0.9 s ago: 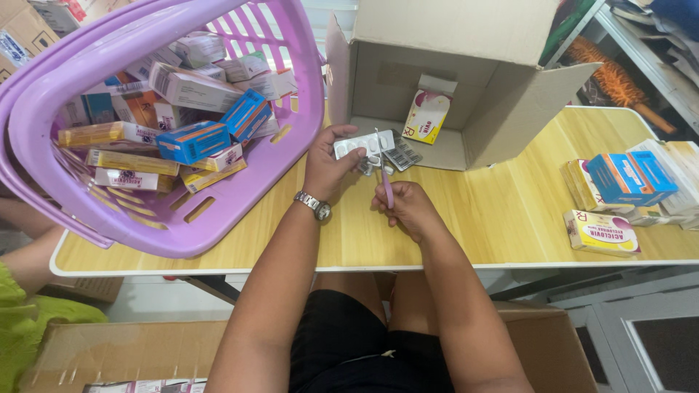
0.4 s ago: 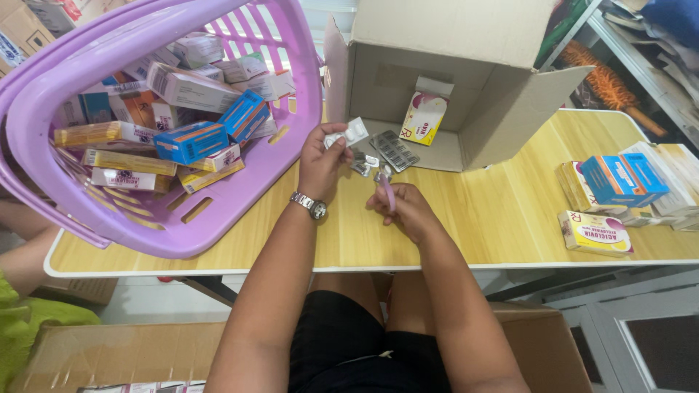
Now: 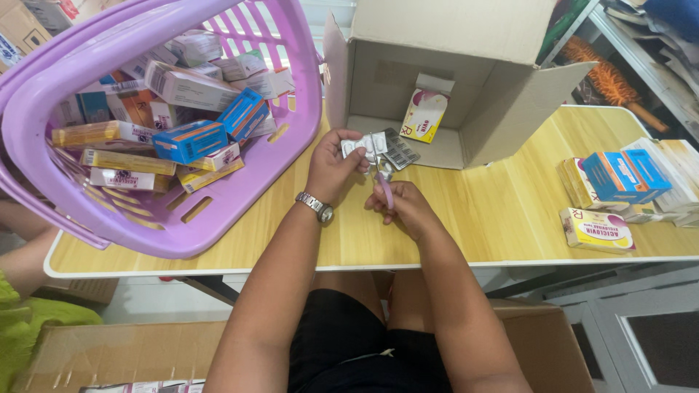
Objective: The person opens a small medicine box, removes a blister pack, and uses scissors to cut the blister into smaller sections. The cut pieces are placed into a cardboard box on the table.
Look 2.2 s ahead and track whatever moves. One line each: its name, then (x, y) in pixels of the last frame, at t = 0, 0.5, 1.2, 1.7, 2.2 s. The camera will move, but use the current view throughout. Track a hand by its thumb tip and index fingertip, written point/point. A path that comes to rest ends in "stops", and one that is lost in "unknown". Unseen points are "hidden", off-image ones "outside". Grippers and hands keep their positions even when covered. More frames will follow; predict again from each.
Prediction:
silver-white blister strip: (364, 145) (366, 146) (370, 140) (370, 140) (354, 132)
left hand: (362, 148)/(359, 137) (365, 151)/(362, 140) (355, 143)/(352, 137) (348, 138)/(351, 147) (337, 131)/(343, 139)

